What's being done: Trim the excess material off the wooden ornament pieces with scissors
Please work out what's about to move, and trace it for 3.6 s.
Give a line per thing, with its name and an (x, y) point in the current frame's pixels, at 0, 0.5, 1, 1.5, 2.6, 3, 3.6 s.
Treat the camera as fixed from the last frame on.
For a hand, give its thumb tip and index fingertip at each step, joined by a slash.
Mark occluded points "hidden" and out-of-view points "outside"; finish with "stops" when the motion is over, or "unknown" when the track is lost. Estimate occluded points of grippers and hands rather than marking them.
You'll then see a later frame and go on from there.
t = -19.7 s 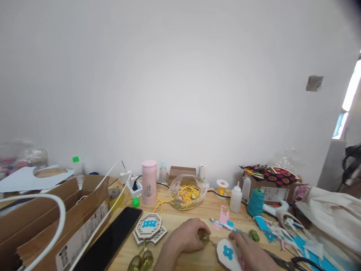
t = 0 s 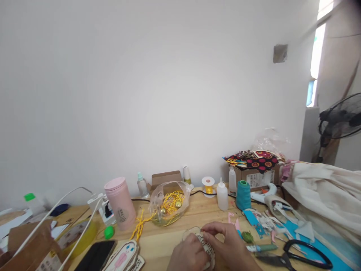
octagonal wooden lattice ornament: (205, 251) (199, 260) (201, 254) (202, 254) (200, 248) (193, 249) (202, 238)
thin white offcut ring: (192, 229) (199, 230) (205, 238) (208, 240) (212, 249) (192, 236) (169, 248)
left hand: (211, 269)/(209, 262) (199, 251)/(188, 215) (198, 266)/(196, 224) outside/(198, 227) outside/(203, 230) (192, 255)/(186, 226) (170, 263)/(165, 227)
right hand: (203, 232)/(200, 232) (206, 231)/(203, 236) (217, 242)/(212, 238) (243, 232)/(235, 223) unknown

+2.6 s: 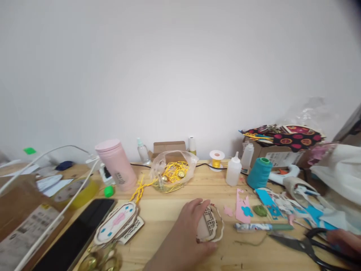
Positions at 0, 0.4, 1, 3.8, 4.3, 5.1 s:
octagonal wooden lattice ornament: (206, 225) (200, 228) (210, 214) stops
thin white offcut ring: (217, 222) (195, 208) (169, 218) hidden hidden (207, 196)
left hand: (210, 249)/(208, 202) (195, 228)/(189, 196) (169, 233)/(165, 196) unknown

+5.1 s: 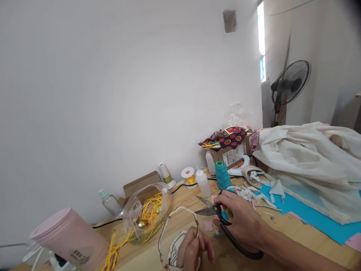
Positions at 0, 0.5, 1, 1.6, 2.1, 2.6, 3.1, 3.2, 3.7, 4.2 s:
black-handled scissors: (219, 212) (217, 218) (218, 214) (217, 222) (216, 221) (217, 223) (217, 222) stops
left hand: (198, 235)/(204, 250) (193, 224)/(202, 250) (189, 223)/(196, 244) (194, 226)/(202, 243) (199, 225)/(206, 232) (197, 226)/(206, 233) (197, 226)/(206, 235) (197, 226)/(207, 236) (198, 225)/(206, 231) (198, 228)/(208, 236)
right hand: (220, 220)/(215, 210) (217, 222)/(214, 217) (218, 221)/(215, 213) (221, 227)/(216, 223) (224, 227)/(215, 223) (226, 229)/(216, 225) (225, 227)/(216, 223) (226, 227)/(216, 222) (225, 227)/(216, 223) (226, 226)/(216, 220)

